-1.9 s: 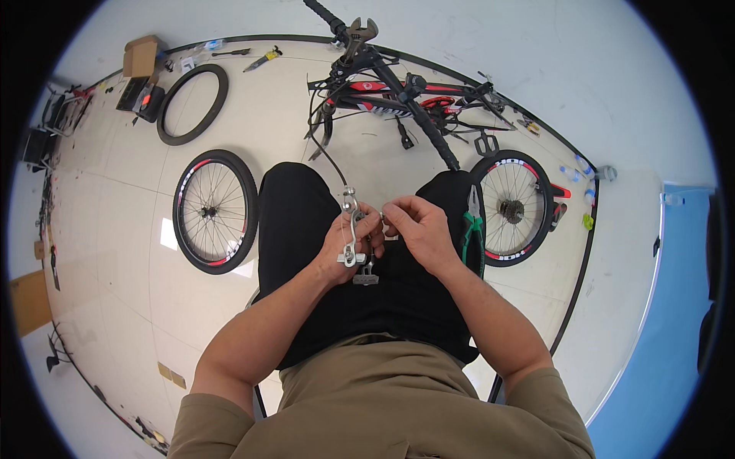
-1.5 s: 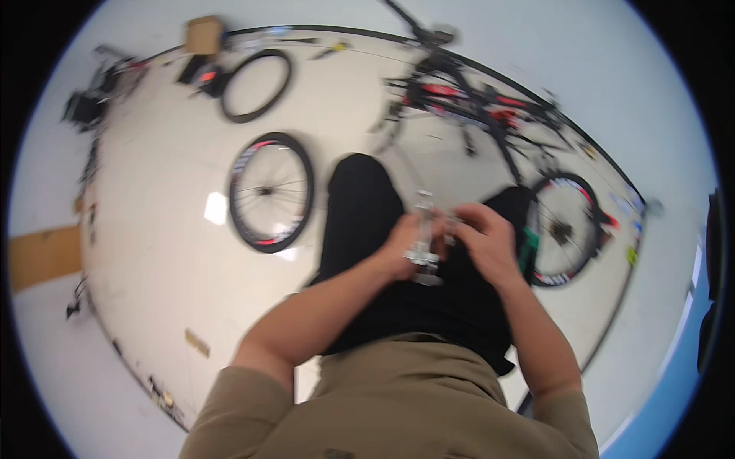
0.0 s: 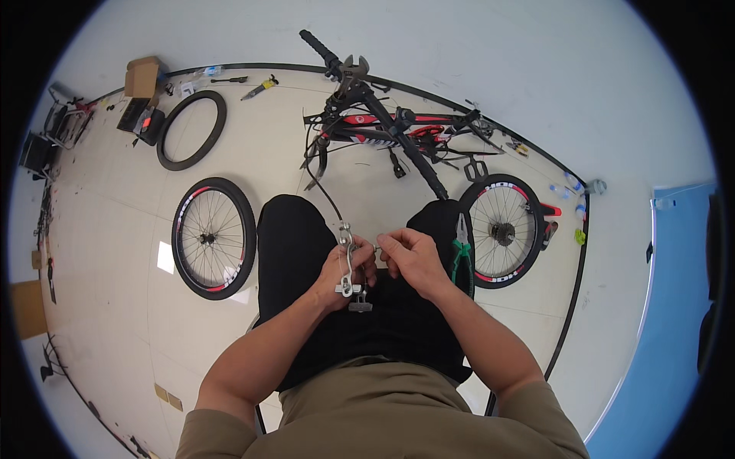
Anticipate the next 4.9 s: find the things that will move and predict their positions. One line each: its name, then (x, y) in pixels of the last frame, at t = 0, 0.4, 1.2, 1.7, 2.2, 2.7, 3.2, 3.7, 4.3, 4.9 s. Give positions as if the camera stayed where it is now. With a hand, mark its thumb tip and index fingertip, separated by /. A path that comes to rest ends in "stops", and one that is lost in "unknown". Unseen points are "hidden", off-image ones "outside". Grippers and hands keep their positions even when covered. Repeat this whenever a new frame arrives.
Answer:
right hand: (383, 245)/(382, 245) (383, 246)/(381, 244) (384, 247)/(381, 245) (384, 247)/(381, 244) (385, 250)/(380, 244) (384, 248)/(382, 246) (385, 248)/(381, 244) (402, 248)/(389, 230) stops

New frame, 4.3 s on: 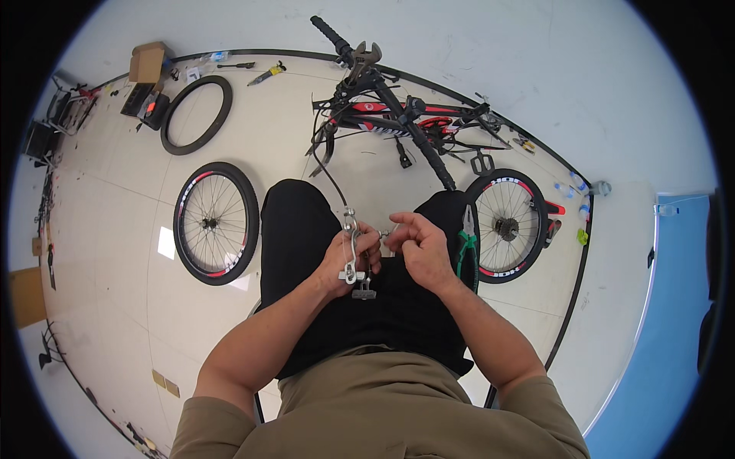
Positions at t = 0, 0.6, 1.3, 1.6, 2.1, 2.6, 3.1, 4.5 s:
right hand: (407, 241)/(393, 220) (405, 242)/(391, 221) (399, 244)/(387, 225) (395, 241)/(385, 226) (381, 238)/(380, 235) (383, 236)/(383, 235) (386, 237)/(386, 235) (404, 243)/(385, 231)

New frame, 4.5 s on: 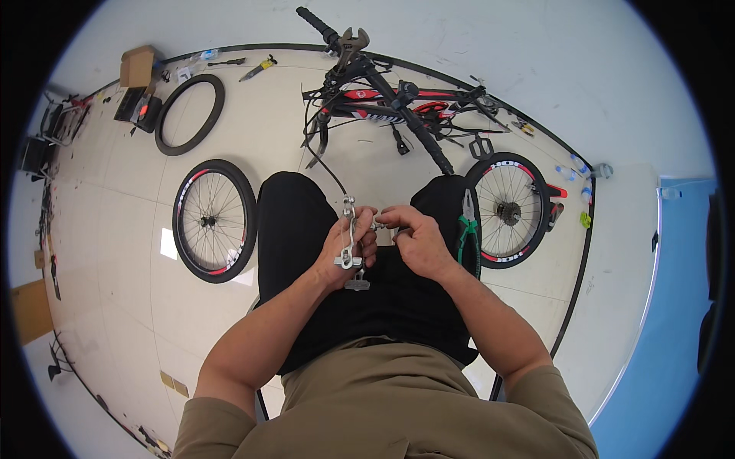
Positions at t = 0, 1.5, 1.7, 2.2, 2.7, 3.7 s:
right hand: (403, 231)/(382, 219) (387, 217)/(380, 224) (401, 206)/(388, 214) (406, 200)/(391, 217) (384, 228)/(378, 221) (398, 238)/(385, 234)

